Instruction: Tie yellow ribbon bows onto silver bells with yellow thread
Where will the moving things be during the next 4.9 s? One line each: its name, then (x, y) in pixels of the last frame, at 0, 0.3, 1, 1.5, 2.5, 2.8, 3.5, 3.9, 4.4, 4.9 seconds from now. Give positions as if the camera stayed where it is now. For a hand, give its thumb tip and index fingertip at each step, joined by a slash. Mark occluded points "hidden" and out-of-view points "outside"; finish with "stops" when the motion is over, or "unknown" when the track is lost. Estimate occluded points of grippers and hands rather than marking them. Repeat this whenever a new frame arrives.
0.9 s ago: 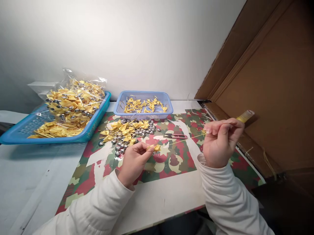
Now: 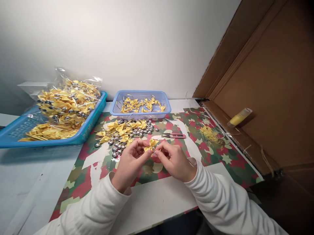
needle with yellow thread: (156, 150) (157, 151) (157, 152) (157, 151) (156, 152) (156, 152) (155, 152) (147, 140) (142, 143) (148, 142)
left hand: (155, 149)/(149, 147) (153, 150)/(148, 149) (151, 150)/(149, 152) (150, 151)/(147, 153) (149, 149)/(147, 156) stops

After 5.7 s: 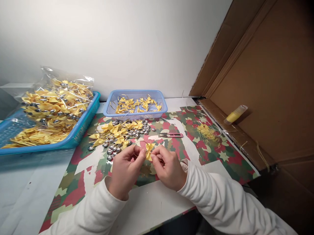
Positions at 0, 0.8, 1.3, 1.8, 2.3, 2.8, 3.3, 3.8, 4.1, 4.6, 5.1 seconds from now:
yellow ribbon bow with silver bell: (149, 150) (150, 147) (148, 145) (151, 149) (150, 149) (149, 154) (153, 155) (154, 155) (150, 155) stops
needle with yellow thread: (143, 143) hidden hidden (141, 153) (141, 151) (147, 160) (170, 143) (160, 145) (160, 145) (151, 147) (157, 152)
left hand: (145, 150)/(142, 160) (148, 151)/(148, 156) (149, 151)/(147, 153) (152, 151)/(147, 158) (150, 151)/(147, 158) (150, 154)/(148, 159) (150, 156)/(147, 163) (149, 156)/(150, 156) (152, 157)/(160, 147) (147, 143)/(152, 146) (159, 157)/(160, 164)
right hand: (153, 156)/(154, 161) (153, 154)/(151, 158) (153, 152)/(153, 159) (153, 153)/(151, 159) (154, 150)/(154, 158) (152, 150)/(148, 154) (195, 125)/(193, 125) (181, 129)/(178, 132) (170, 140)/(168, 141) (154, 148)/(154, 151) (155, 147)/(154, 148)

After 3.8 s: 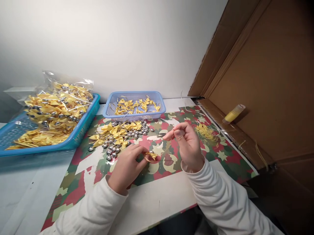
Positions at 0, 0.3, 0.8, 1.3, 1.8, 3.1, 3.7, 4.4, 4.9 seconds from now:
yellow ribbon bow with silver bell: (152, 155) (147, 155) (146, 159) (147, 157) (148, 156) (149, 160) (148, 160) (147, 157) (149, 161)
needle with yellow thread: (157, 145) (156, 145) (148, 147) (155, 152) (148, 146) (149, 148) (149, 148) (150, 145) (150, 151)
left hand: (147, 156)/(148, 156) (149, 157)/(158, 147) (144, 143)/(150, 146) (157, 157)/(158, 164) (145, 145)/(150, 153) (150, 149)/(149, 162) (149, 148)/(144, 163) (146, 147)/(144, 159) (151, 152)/(152, 161)
right hand: (177, 129)/(174, 132) (166, 140)/(164, 141) (152, 149)/(151, 151) (152, 147)/(152, 149) (152, 145)/(152, 146) (154, 146)/(152, 149) (152, 146)/(154, 147) (152, 145)/(155, 144) (150, 146)/(152, 149)

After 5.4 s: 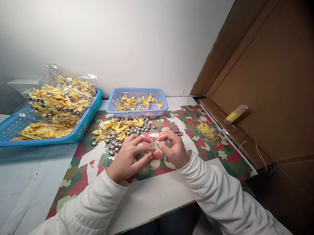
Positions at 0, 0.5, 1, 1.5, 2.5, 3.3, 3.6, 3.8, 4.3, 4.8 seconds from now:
needle with yellow thread: (154, 145) (155, 143) (153, 142) (158, 137) (162, 137) (149, 138) (141, 139) (143, 144) (142, 146) (142, 150)
left hand: (151, 153)/(156, 154) (150, 155)/(151, 154) (148, 149)/(150, 152) (146, 156)/(147, 156) (150, 160)/(152, 155) (151, 150)/(154, 138) (140, 137)/(144, 148) (138, 134)/(143, 147) (131, 133)/(137, 146) (133, 134)/(137, 149)
right hand: (157, 142)/(157, 145) (159, 140)/(159, 142) (156, 140)/(156, 143) (167, 128)/(167, 130) (178, 123)/(177, 126) (150, 135)/(150, 138) (141, 134)/(140, 134) (150, 142)/(150, 141) (155, 148)/(151, 147) (151, 150)/(149, 150)

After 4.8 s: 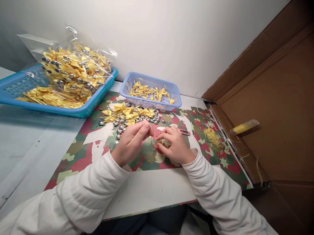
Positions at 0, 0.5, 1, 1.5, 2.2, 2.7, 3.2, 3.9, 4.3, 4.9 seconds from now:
yellow ribbon bow with silver bell: (160, 144) (162, 142) (164, 143) (166, 142) (166, 142) (165, 143) (161, 146) stops
pink thread snips: (184, 132) (184, 132) (184, 132) (184, 132) (184, 132) (184, 132) (179, 130) (170, 139) (168, 140) (173, 133)
needle with yellow thread: (152, 140) (154, 140) (154, 141) (157, 142) (156, 144) (149, 155) stops
left hand: (151, 122)/(150, 139) (152, 123)/(150, 139) (153, 126)/(147, 140) (155, 148)/(154, 148) (157, 143)/(146, 150) (153, 141)/(142, 148) (154, 137)/(143, 144) stops
right hand: (158, 143)/(156, 142) (159, 141)/(157, 144) (159, 143)/(159, 146) (162, 140)/(160, 143) (160, 143)/(160, 145) (156, 145)/(155, 146) (175, 132)/(178, 130) (166, 142)/(169, 141) (163, 143)/(167, 142) (170, 135)/(172, 135)

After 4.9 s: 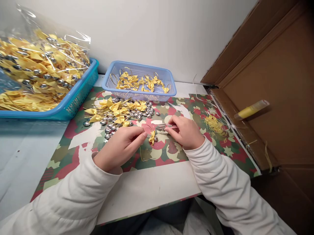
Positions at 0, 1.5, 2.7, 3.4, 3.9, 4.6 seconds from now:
yellow ribbon bow with silver bell: (153, 138) (151, 128) (153, 131) (149, 145) (152, 132) (153, 135)
pink thread snips: (166, 127) (180, 120) stops
needle with yellow thread: (141, 153) (144, 151) (150, 147) (159, 149) (143, 150) (156, 145)
left hand: (147, 133)/(133, 144) (145, 132)/(140, 141) (147, 133)/(146, 138) (153, 138)/(151, 139) (149, 135)/(148, 131) (146, 137)/(147, 141)
right hand: (165, 129)/(168, 128) (154, 131)/(153, 132) (158, 133)/(159, 138) (152, 139)/(152, 141) (159, 139)/(164, 139) (158, 137)/(156, 140)

